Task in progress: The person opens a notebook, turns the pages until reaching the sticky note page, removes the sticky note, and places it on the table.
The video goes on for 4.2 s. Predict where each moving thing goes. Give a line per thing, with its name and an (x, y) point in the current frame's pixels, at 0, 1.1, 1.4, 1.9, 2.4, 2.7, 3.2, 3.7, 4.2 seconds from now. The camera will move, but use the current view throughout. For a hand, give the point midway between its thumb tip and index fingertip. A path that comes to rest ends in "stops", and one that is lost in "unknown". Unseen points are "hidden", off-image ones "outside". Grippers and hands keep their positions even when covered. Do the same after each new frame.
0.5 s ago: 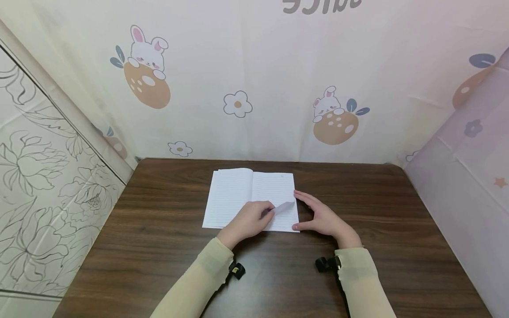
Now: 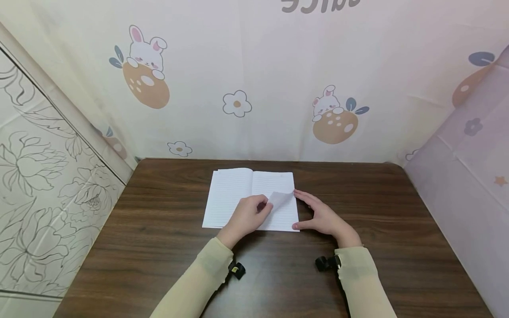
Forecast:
left hand: (278, 209) (268, 192) (259, 189) (240, 192) (222, 202) (216, 208) (214, 211) stops

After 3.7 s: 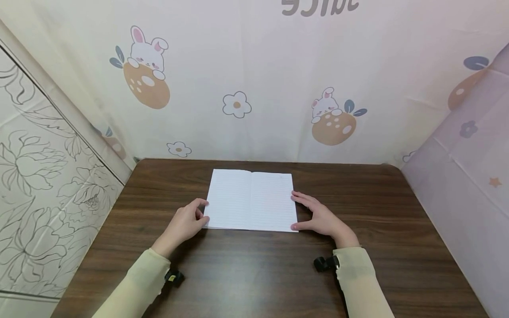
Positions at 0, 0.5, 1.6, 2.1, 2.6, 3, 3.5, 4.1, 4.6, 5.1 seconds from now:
left hand: (214, 212) (215, 214) (214, 214) (239, 204) (276, 210) (289, 215) (291, 221) (290, 224) (291, 222) (289, 217)

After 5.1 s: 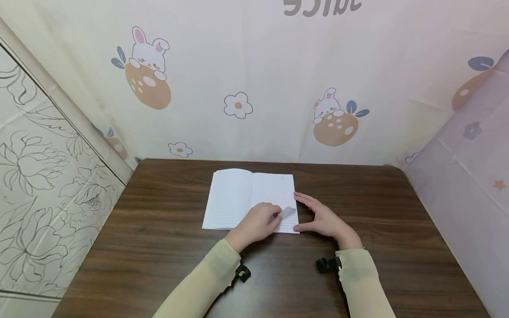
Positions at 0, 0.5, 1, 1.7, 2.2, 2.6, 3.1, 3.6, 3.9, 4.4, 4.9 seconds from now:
left hand: (290, 218) (288, 215) (279, 209) (277, 202) (275, 194) (269, 194) (242, 194) (224, 201) (218, 206) (216, 213) (215, 214)

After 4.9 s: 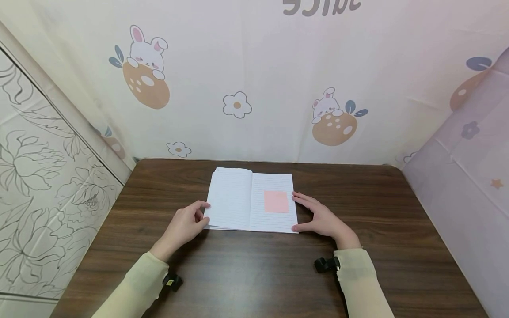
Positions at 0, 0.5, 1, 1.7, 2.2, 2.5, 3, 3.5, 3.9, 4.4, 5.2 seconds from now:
left hand: (214, 214) (215, 215) (215, 217) (215, 217) (227, 205) (229, 206) (228, 209) stops

